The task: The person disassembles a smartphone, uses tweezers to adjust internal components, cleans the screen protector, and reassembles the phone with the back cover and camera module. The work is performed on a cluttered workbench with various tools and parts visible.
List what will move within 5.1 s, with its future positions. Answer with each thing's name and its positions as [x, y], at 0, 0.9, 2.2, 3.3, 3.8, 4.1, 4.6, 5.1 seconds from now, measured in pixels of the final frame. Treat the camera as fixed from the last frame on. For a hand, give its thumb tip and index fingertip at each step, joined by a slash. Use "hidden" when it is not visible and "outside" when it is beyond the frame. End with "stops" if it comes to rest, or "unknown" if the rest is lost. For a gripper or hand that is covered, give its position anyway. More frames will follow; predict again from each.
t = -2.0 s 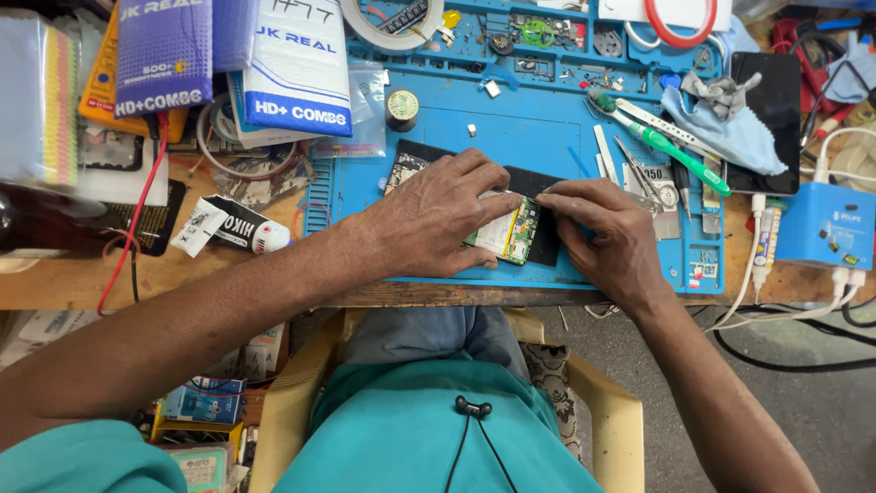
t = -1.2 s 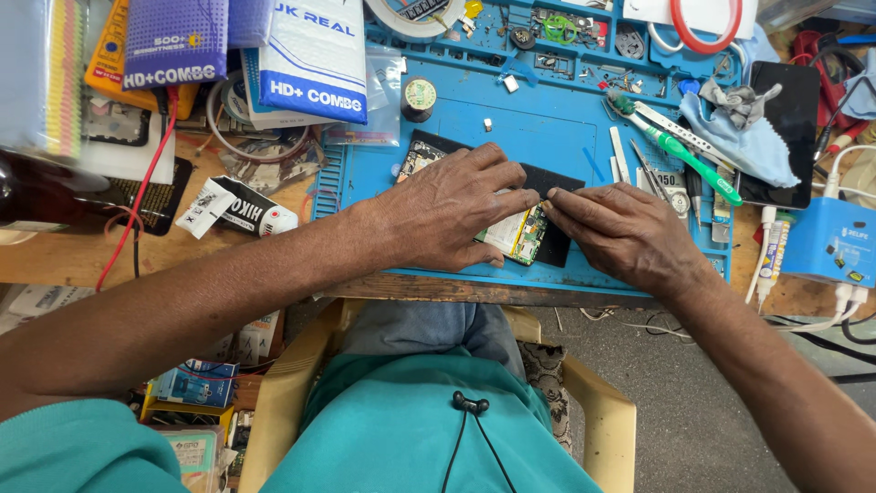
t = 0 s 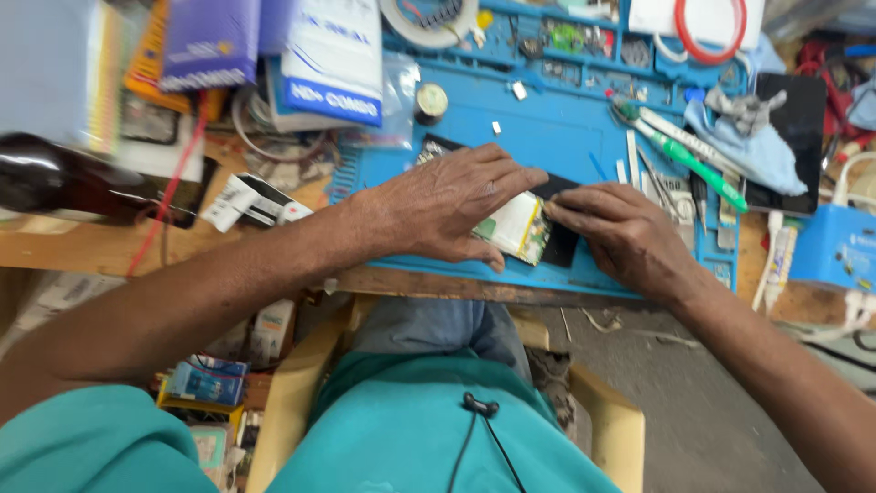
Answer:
opened smartphone with JK REAL screen film: [482, 208] [472, 170] [536, 178] [539, 120] [537, 126] [541, 125] [371, 126] [326, 192]
black foam pad: [554, 226] [554, 226] [554, 226] [554, 226] [554, 226] [554, 226] [469, 251] [467, 297]
left hand: [492, 265]/[537, 172] [451, 176]/[463, 112] [523, 159]/[535, 113] [521, 161]/[525, 133] [516, 185]/[511, 140] [514, 193]/[511, 145] [364, 119]/[343, 106] [318, 175]/[325, 137]
right hand: [588, 228]/[552, 207] [518, 216]/[522, 176] [557, 196]/[557, 177] [555, 193]/[553, 135] [543, 196]/[548, 142] [538, 212]/[557, 139] [483, 289]/[481, 243] [770, 98]/[792, 81]

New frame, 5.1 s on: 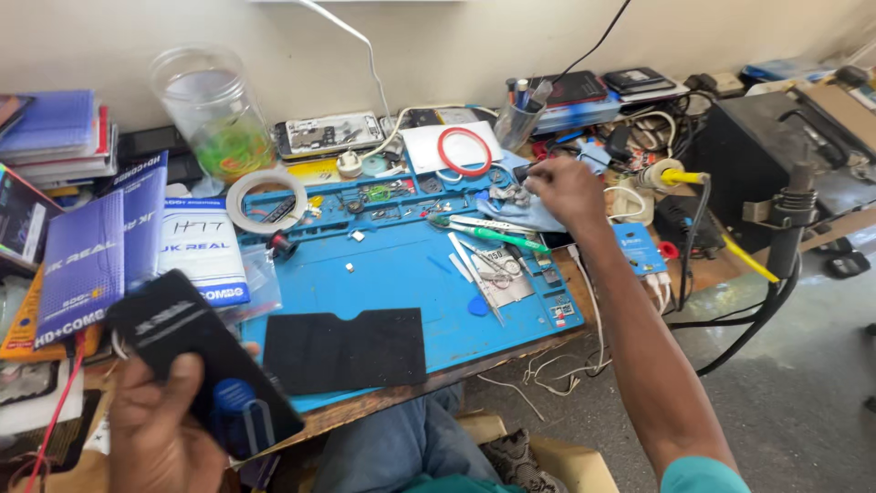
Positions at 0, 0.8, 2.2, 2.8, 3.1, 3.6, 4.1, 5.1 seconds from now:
opened smartphone with JK REAL screen film: [205, 367] [368, 320] [402, 349] [398, 356] [388, 359] [352, 288] [368, 303] [395, 335]
crumpled grey wiping cloth: [511, 192] [390, 274] [386, 273] [415, 252] [424, 283] [430, 316] [424, 326] [418, 243]
left hand: [194, 356]/[194, 323] [369, 307]/[358, 280] [412, 343]/[406, 311] [405, 350]/[398, 327] [403, 353]/[411, 308] [340, 277]/[323, 256] [365, 290]/[354, 259] [398, 316]/[393, 283]
right hand: [515, 182]/[521, 169] [396, 282]/[399, 284] [402, 279]/[420, 277] [432, 257]/[429, 257] [440, 297]/[435, 281] [429, 322]/[431, 320] [418, 331]/[425, 329] [416, 244]/[419, 246]

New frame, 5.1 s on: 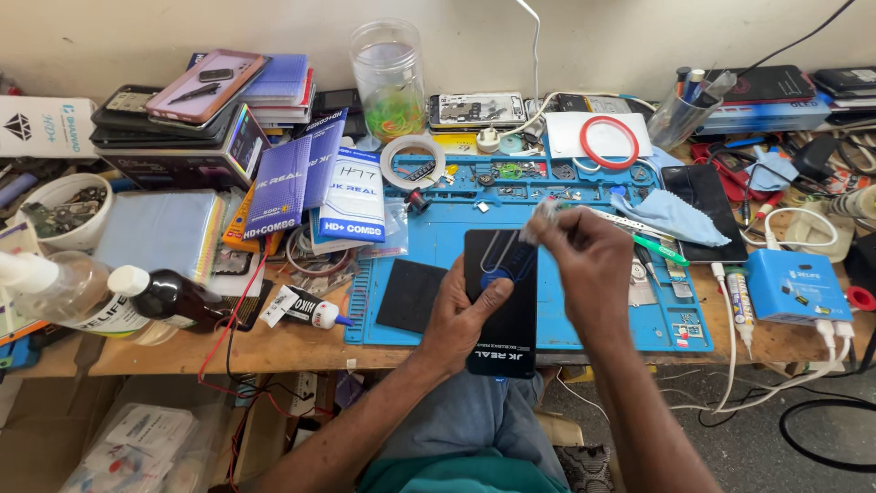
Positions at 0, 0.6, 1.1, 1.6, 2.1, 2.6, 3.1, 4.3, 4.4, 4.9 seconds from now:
opened smartphone with JK REAL screen film: [500, 303] [499, 324] [503, 325] [500, 325] [508, 345] [491, 306] [601, 260] [464, 313] stops
black foam pad: [416, 297] [416, 297] [416, 297] [416, 297] [416, 297] [416, 297] [453, 300] [459, 291] stops
crumpled grey wiping cloth: [543, 219] [551, 257] [550, 259] [555, 274] [588, 275] [550, 238] hidden [550, 221] stops
left hand: [508, 284]/[508, 255] [508, 300]/[512, 271] [511, 297]/[516, 269] [508, 296]/[513, 276] [527, 336]/[531, 295] [481, 266]/[499, 247] [427, 320]/[439, 258] [418, 335]/[425, 260] [417, 335]/[425, 262] [424, 334]/[429, 267]
right hand: [539, 222]/[540, 226] [541, 268]/[547, 248] [533, 281]/[539, 251] [548, 283]/[549, 254] [547, 284]/[561, 293] [561, 227]/[597, 207] [626, 253]/[625, 233] [521, 357]/[535, 311] [519, 356]/[533, 307] [523, 357]/[543, 301]

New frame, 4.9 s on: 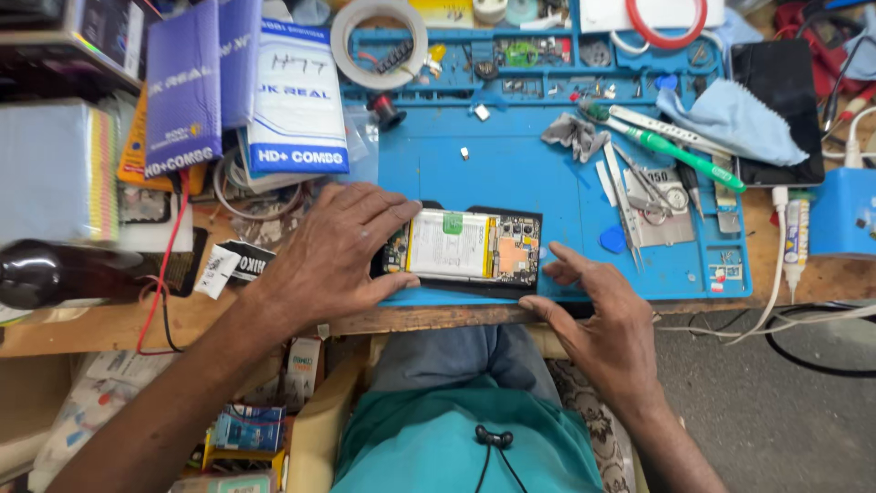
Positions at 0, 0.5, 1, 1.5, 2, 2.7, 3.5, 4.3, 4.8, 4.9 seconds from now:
tiny silver camera module: [464, 152] [464, 152] [474, 153] [520, 358] [519, 344] [527, 241] [525, 246] [523, 244] hidden hidden
left hand: [413, 288]/[415, 204] [386, 256]/[381, 246] [410, 316]/[398, 298] [504, 352]/[509, 367] [513, 347]/[510, 352] [488, 293]/[509, 259] [498, 284]/[514, 257] [499, 284]/[512, 252] [432, 296]/[445, 212] [437, 294]/[449, 207]
right hand: [529, 306]/[558, 242] [529, 191]/[526, 176] [480, 157]/[482, 148] [534, 367]/[530, 349] [525, 355]/[530, 339] [537, 248]/[543, 229] [541, 248]/[543, 232] [556, 270]/[530, 241] [564, 295]/[567, 264] [541, 315]/[545, 282]

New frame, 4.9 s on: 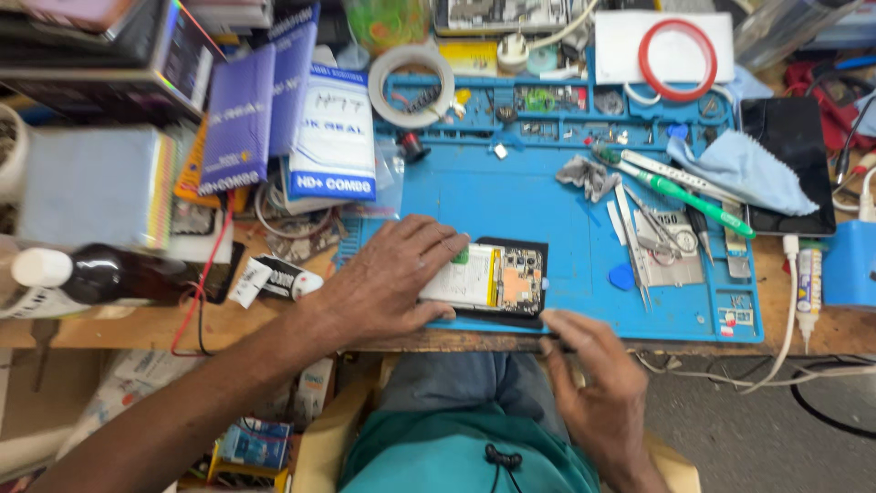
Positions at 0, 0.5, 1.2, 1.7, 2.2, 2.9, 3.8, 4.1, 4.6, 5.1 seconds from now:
opened smartphone with JK REAL screen film: [468, 277] [466, 277] [501, 267] [483, 262] [477, 275] stops
black foam pad: [468, 278] [456, 276] [507, 263] [477, 258] [479, 272] stops
pink phone case with lilac back cover: hidden outside outside outside outside outside [411, 275] [414, 278] [456, 237] [525, 151]
grey phone midframe: hidden hidden hidden hidden hidden hidden hidden hidden [408, 302] [386, 291]
black plastic speaker piece: hidden hidden outside hidden hidden hidden [384, 297] [384, 298] [426, 255] [496, 156]
left hand: [447, 317]/[463, 235] [467, 256]/[448, 242] [431, 289]/[423, 228] [378, 211]/[356, 136] [184, 34]/outside outside [385, 335]/[358, 239] [386, 339]/[355, 242] [382, 336]/[337, 234] [363, 343]/[337, 258]
right hand: [547, 345]/[551, 313] [543, 348]/[562, 300] [538, 246]/[516, 212] [515, 250]/[511, 195] [515, 230]/[511, 183] [547, 256]/[561, 219] [484, 264]/[489, 241] [483, 258]/[501, 254] [532, 216]/[541, 214] [598, 146]/[612, 147]

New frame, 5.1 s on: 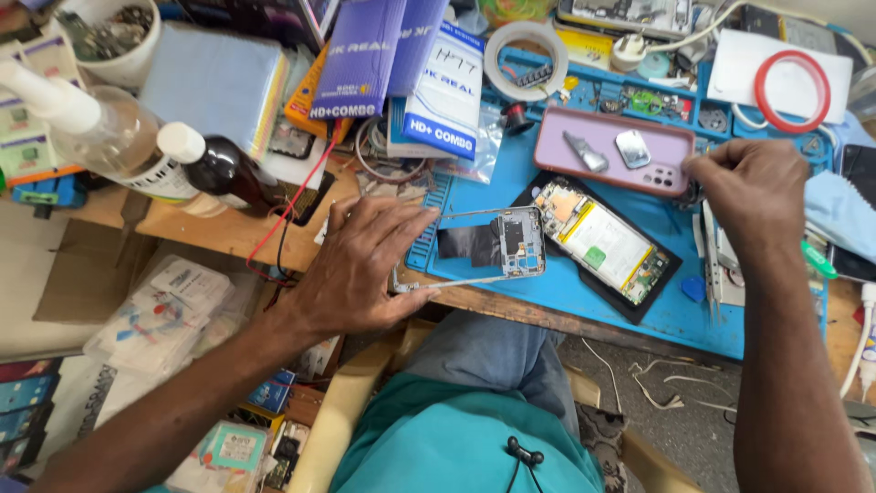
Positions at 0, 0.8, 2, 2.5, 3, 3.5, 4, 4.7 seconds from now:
opened smartphone with JK REAL screen film: [601, 241] [601, 241] [606, 233] [597, 246] [564, 259] [558, 233] [545, 231] [520, 211]
grey phone midframe: [468, 249] [544, 224] [592, 239] [585, 254] [549, 263] [548, 233] [627, 240] [631, 258]
left hand: [431, 295]/[432, 206] [539, 281]/[570, 243] [498, 239]/[533, 194] [507, 254]/[517, 232] [494, 218]/[515, 202] [487, 199]/[500, 174] [478, 216]/[470, 186] [482, 207]/[471, 173]
right hand: [690, 162]/[702, 166] [548, 302]/[604, 223] [609, 307]/[633, 228] [601, 324]/[631, 230] [530, 341]/[606, 256] [564, 310]/[604, 237] [629, 310]/[684, 234] [608, 161]/[614, 144]

